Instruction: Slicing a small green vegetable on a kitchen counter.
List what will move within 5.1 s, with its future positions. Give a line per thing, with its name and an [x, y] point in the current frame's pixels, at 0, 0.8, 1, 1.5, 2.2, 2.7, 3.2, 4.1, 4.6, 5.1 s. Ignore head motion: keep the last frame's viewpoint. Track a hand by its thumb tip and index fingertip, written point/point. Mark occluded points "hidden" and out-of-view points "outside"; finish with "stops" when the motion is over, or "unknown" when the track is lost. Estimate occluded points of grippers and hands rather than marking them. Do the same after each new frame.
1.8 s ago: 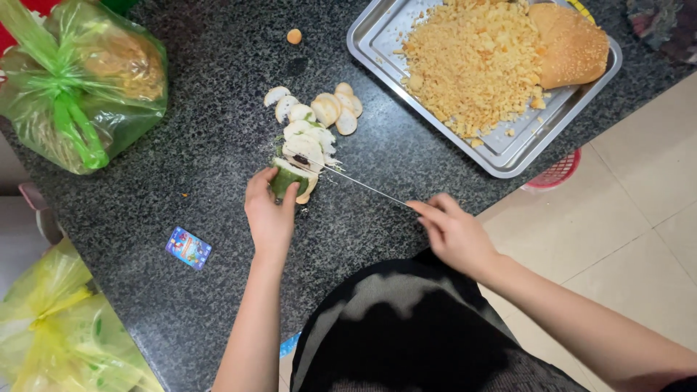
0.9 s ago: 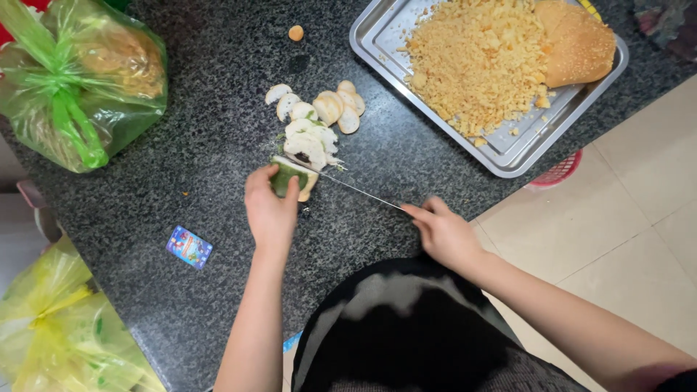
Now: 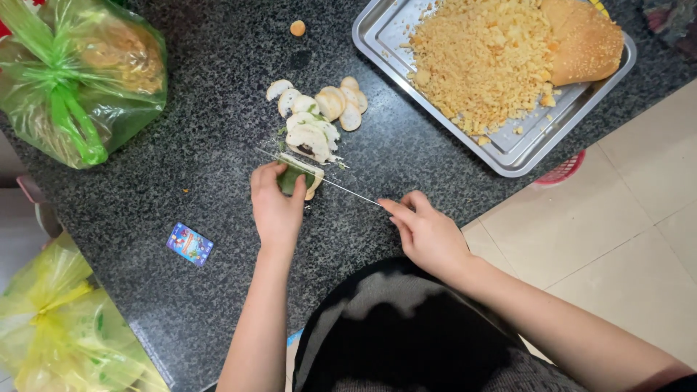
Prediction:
kitchen knife: [344, 188] [306, 169] [337, 188] [329, 179] [350, 193] [330, 181] [332, 183] [351, 188] [382, 201] [342, 199]
right hand: [394, 222]/[382, 207] [343, 195]/[332, 183] [383, 216]/[373, 203] [362, 201]/[351, 190] [393, 221]/[382, 207] [369, 208]/[360, 196] [372, 208]/[360, 198] [394, 216]/[385, 205] [442, 232]/[430, 219] [394, 227]/[380, 214]

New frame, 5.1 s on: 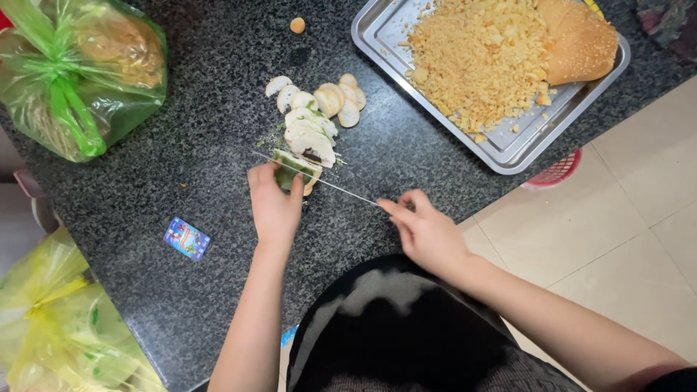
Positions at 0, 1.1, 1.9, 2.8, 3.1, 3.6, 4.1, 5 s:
kitchen knife: [342, 191] [331, 182] [341, 183] [330, 176] [332, 176] [353, 187] [394, 198] [349, 191]
right hand: [393, 220]/[379, 207] [372, 208]/[360, 194] [384, 211]/[374, 198] [368, 200]/[357, 189] [372, 200]/[362, 189] [398, 215]/[388, 203] [447, 231]/[437, 217] [395, 222]/[383, 208]

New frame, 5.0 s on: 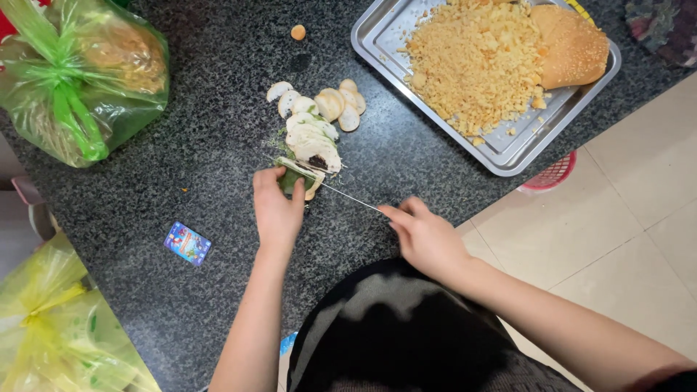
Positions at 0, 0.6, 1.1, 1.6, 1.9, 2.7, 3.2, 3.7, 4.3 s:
kitchen knife: [348, 196] [345, 195] [346, 195] [342, 191] [319, 180] [346, 193] [339, 187] [371, 198] [356, 192]
right hand: [394, 225]/[382, 212] [388, 223]/[375, 210] [391, 222]/[376, 208] [383, 218]/[371, 205] [355, 202]/[344, 191] [387, 220]/[376, 206] [374, 207]/[363, 196] [421, 222]/[409, 209] [401, 215]/[387, 204]

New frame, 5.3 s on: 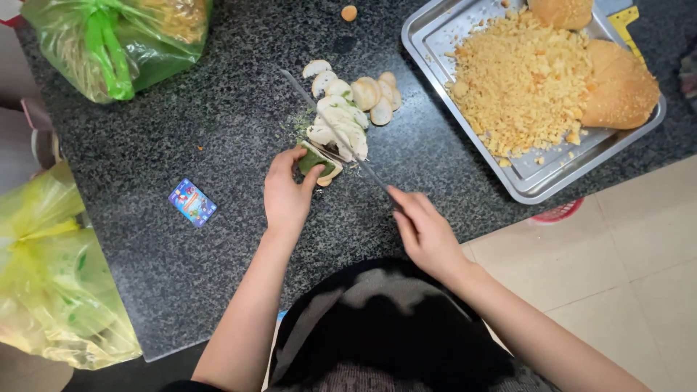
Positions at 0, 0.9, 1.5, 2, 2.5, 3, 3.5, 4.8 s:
kitchen knife: [357, 157] [350, 183] [359, 188] [362, 191] [351, 182] [342, 175] [334, 166] [344, 182]
right hand: [397, 214]/[385, 189] [389, 218]/[379, 202] [398, 222]/[390, 206] [399, 228]/[390, 210] [384, 216]/[374, 199] [375, 206]/[364, 191] [362, 195]/[353, 179] [383, 219]/[372, 201]

